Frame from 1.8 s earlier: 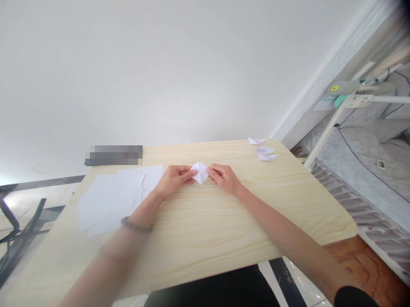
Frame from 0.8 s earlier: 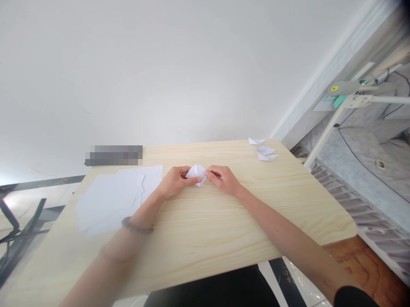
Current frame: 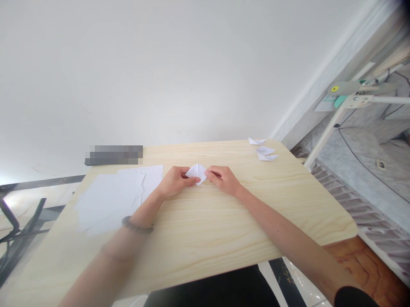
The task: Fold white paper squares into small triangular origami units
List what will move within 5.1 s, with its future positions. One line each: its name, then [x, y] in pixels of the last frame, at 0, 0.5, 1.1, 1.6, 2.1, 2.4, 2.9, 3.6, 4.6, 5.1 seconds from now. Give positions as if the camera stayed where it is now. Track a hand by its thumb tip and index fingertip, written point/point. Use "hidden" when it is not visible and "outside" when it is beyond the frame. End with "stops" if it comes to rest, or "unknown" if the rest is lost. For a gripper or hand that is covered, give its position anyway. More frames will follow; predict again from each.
folded white origami paper: [197, 174] [199, 177] [201, 179] [206, 176] [205, 175] [203, 174] [204, 173] [203, 169] [202, 175] [202, 176]
left hand: [200, 179]/[199, 179] [201, 183]/[199, 185] [202, 185]/[197, 189] [201, 179]/[202, 169] [200, 183]/[202, 180] [201, 184]/[202, 179] [198, 174]/[199, 171] [198, 173]/[198, 170] [198, 172]/[196, 167] [200, 173]/[203, 170]
right hand: [207, 173]/[211, 181] [208, 174]/[206, 176] [206, 174]/[206, 177] [211, 168]/[211, 171] [211, 187]/[207, 178] [211, 181]/[207, 179] [212, 170]/[207, 170] [210, 171]/[206, 168] [209, 171]/[210, 173] [208, 172]/[212, 169]

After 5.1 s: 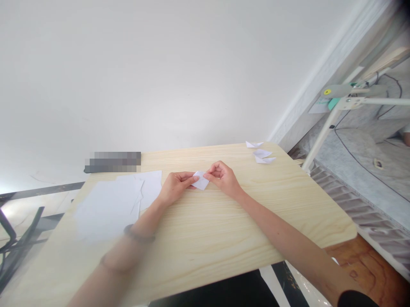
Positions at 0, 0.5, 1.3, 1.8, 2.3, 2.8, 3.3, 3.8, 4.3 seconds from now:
right hand: [206, 176]/[211, 173] [203, 180]/[206, 178] [204, 178]/[205, 183] [205, 176]/[208, 182] [205, 179]/[207, 184] [204, 182]/[208, 185] [206, 179]/[208, 182] [205, 181]/[206, 183] [204, 182]/[205, 186]

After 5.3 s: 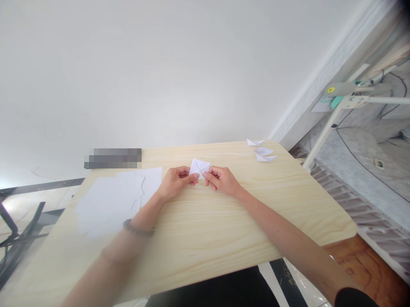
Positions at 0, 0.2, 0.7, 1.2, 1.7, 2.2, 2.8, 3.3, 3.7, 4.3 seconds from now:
left hand: [198, 176]/[198, 177] [198, 176]/[197, 177] [195, 173]/[195, 171] [194, 172]/[195, 169] [197, 178]/[197, 175] [197, 175]/[198, 174] [197, 171]/[192, 168] [198, 174]/[196, 171] [199, 176]/[199, 170] [196, 177]/[198, 174]
right hand: [206, 175]/[209, 182] [206, 175]/[207, 183] [209, 171]/[205, 170] [210, 171]/[205, 170] [206, 178]/[201, 173] [206, 174]/[205, 174] [207, 171]/[210, 171] [206, 174]/[206, 173] stops

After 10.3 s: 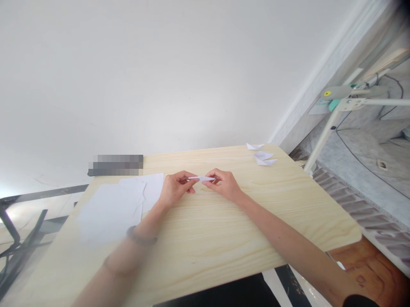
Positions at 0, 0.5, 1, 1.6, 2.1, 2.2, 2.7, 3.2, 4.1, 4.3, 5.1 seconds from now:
left hand: [198, 180]/[197, 179] [200, 182]/[198, 181] [198, 185]/[198, 185] [196, 180]/[199, 178] [195, 174]/[197, 172] [196, 175]/[199, 173] [201, 180]/[204, 175] [201, 181]/[202, 172] [197, 182]/[200, 173] [194, 179]/[200, 173] [200, 179]/[204, 182]
right hand: [205, 184]/[206, 180] [205, 184]/[205, 181] [206, 186]/[205, 186] [208, 181]/[203, 178] [205, 184]/[197, 179] [205, 185]/[199, 181] [204, 184]/[202, 184] [204, 182]/[205, 182] [204, 181]/[202, 177] [206, 181]/[201, 178] [207, 183]/[206, 182]

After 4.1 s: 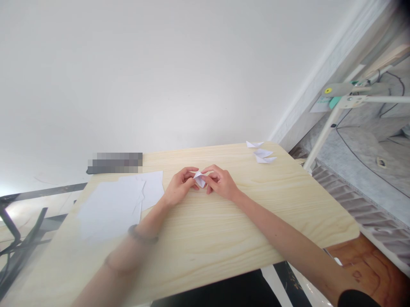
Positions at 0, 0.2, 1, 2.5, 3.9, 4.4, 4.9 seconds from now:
left hand: [197, 180]/[200, 171] [193, 177]/[199, 171] [200, 177]/[204, 180] [198, 174]/[199, 175] [200, 178]/[200, 178] stops

